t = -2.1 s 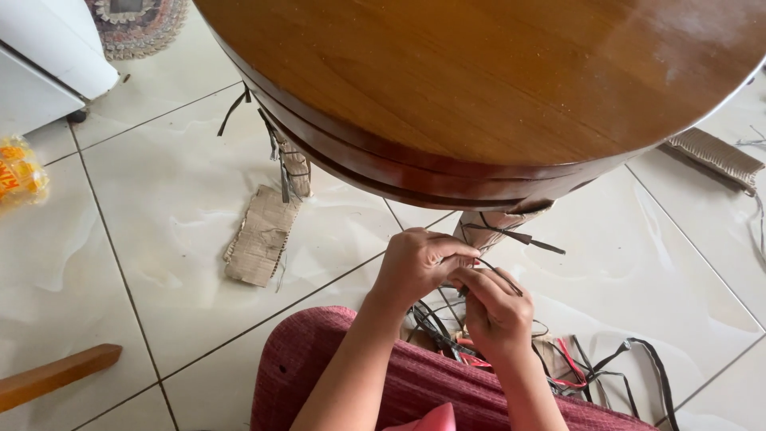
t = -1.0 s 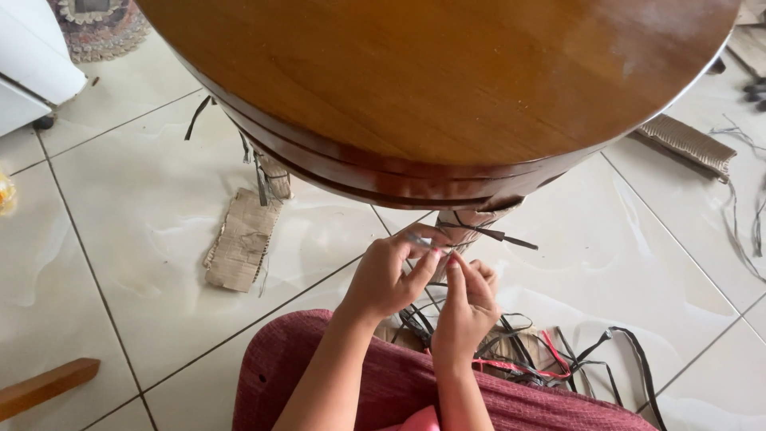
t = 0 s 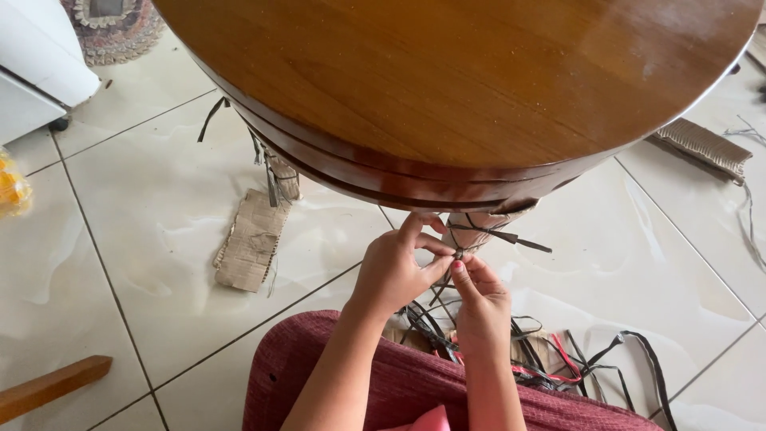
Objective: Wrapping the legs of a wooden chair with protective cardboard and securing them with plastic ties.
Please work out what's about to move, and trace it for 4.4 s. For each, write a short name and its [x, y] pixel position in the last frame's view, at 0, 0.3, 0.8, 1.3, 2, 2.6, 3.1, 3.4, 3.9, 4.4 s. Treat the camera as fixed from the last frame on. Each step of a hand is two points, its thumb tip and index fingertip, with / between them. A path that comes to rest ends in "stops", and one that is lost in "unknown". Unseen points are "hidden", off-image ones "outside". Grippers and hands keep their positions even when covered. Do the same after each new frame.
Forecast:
black plastic tie: [458, 254] [453, 252] [454, 247] [456, 248] [506, 244] stops
left hand: [450, 260]/[438, 231] [445, 251]/[425, 232] [444, 237]/[430, 217] [447, 231]/[447, 225] [451, 256]/[445, 254] [494, 250]/[480, 231] [489, 274]/[461, 249] [486, 420]/[489, 411] outside unknown
right hand: [455, 264]/[454, 258] [446, 270]/[448, 261] [459, 288]/[456, 289] [485, 316]/[484, 317] [430, 271]/[454, 257] [450, 275]/[473, 251] [468, 289]/[488, 255] [566, 354]/[566, 338] [646, 365]/[636, 375] [564, 352]/[565, 351]

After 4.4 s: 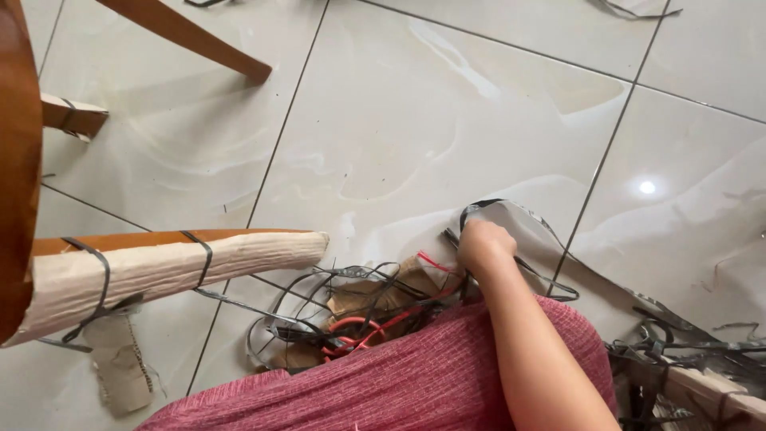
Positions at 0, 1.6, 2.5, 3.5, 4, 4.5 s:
black plastic tie: [485, 249] [354, 236] [321, 287] [291, 219] [300, 275] [304, 274]
right hand: [464, 256]/[471, 250] [367, 245]/[371, 247] [354, 276]/[351, 278] [327, 191]/[336, 201] [337, 278]/[333, 275] [304, 298]/[311, 302]

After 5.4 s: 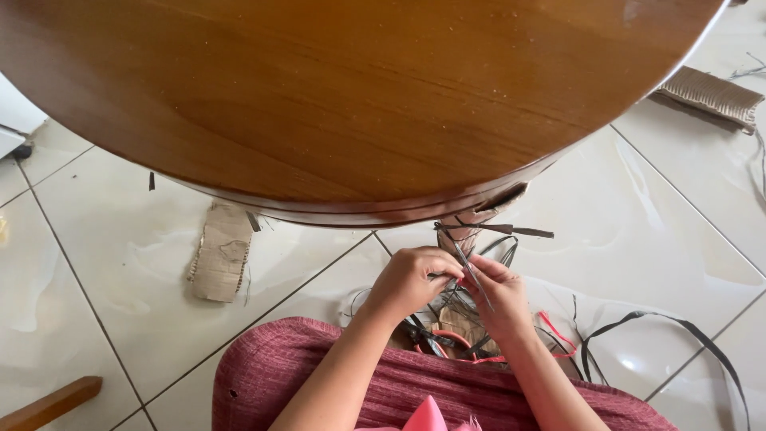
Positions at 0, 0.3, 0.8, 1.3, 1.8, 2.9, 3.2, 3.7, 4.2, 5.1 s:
black plastic tie: [461, 279] [458, 278] [453, 270] [456, 254] [462, 261] [452, 271] [450, 262] [451, 258] [446, 252] [450, 258]
left hand: [454, 275]/[465, 276] [455, 280]/[459, 280] [443, 249]/[441, 259] [418, 236]/[424, 237] [448, 252]/[443, 257] [455, 261]/[451, 252] [454, 260]/[450, 249] [449, 256]/[448, 252] [448, 257]/[445, 258] [443, 254]/[441, 254]
right hand: [466, 269]/[465, 259] [473, 273]/[467, 257] [476, 269]/[466, 265] [491, 271]/[480, 265] [492, 279]/[476, 275] [462, 290]/[456, 292] [462, 261]/[459, 255] [448, 266]/[453, 261] [449, 260]/[452, 255] [456, 261]/[461, 260]

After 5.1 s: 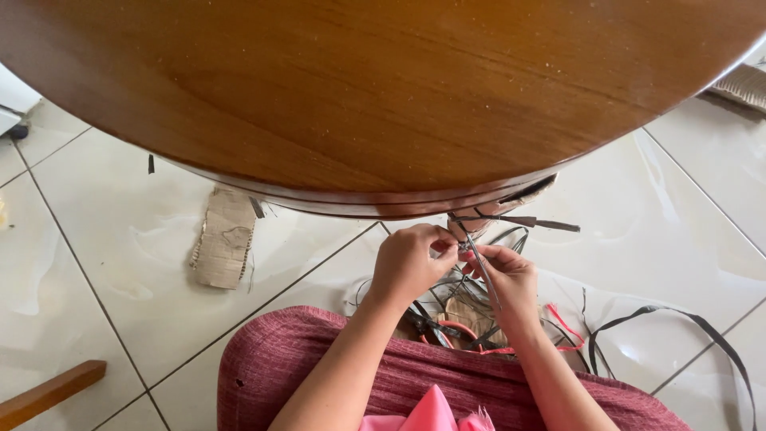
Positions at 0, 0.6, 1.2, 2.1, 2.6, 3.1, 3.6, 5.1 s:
black plastic tie: hidden hidden [456, 280] [471, 244] [471, 240] [462, 242] [469, 275] [462, 272]
left hand: [454, 246]/[452, 246] [450, 241]/[444, 238] [443, 299]/[436, 283] [439, 241]/[433, 201] [439, 231]/[433, 203] [435, 238]/[431, 233] [457, 260]/[450, 256] [463, 265]/[455, 263]
right hand: [466, 253]/[471, 252] [492, 254]/[491, 249] [482, 262]/[479, 252] [499, 225]/[495, 220] [500, 220]/[492, 227] [494, 224]/[492, 227] [489, 285]/[488, 289] [463, 262]/[466, 262]

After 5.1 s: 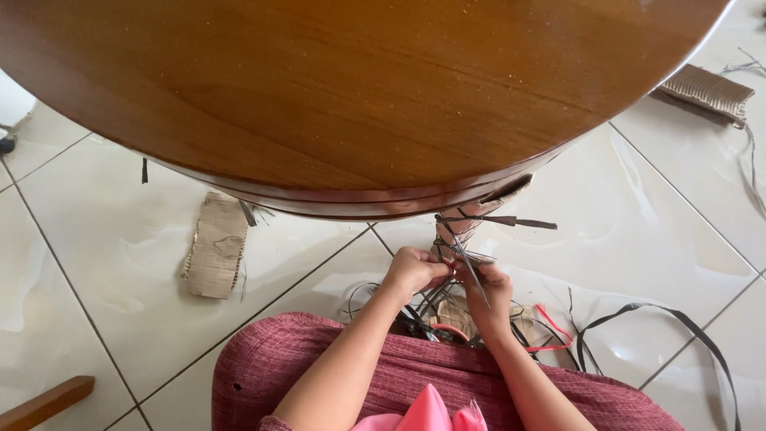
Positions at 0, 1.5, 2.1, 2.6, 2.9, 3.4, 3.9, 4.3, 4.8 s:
black plastic tie: [452, 274] [457, 275] [440, 263] [446, 257] [449, 255] [450, 253] [452, 256] [451, 266] [467, 258]
left hand: [453, 268]/[445, 266] [449, 275]/[445, 278] [427, 252]/[434, 250] [425, 251]/[423, 245] [443, 247]/[440, 254] [448, 256]/[445, 260] [449, 259]/[445, 256] stops
right hand: [453, 264]/[455, 264] [479, 262]/[484, 270] [441, 275]/[442, 290] [460, 262]/[474, 282] [461, 259]/[475, 273] [462, 260]/[473, 269] [465, 260]/[476, 274] [450, 275]/[452, 294] [491, 263]/[488, 274]

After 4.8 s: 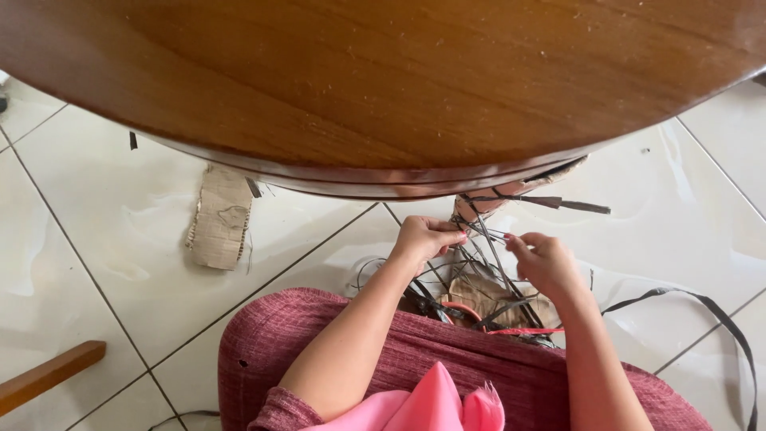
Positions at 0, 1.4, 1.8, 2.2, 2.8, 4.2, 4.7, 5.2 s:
black plastic tie: [481, 236] [465, 235] stops
left hand: [467, 235]/[461, 230] [465, 235]/[460, 236] [467, 240]/[457, 243] stops
right hand: [506, 242]/[503, 253] [467, 240]/[469, 240] [464, 242]/[463, 243] [462, 237]/[464, 239] [466, 240]/[476, 233] [459, 244]/[466, 238] stops

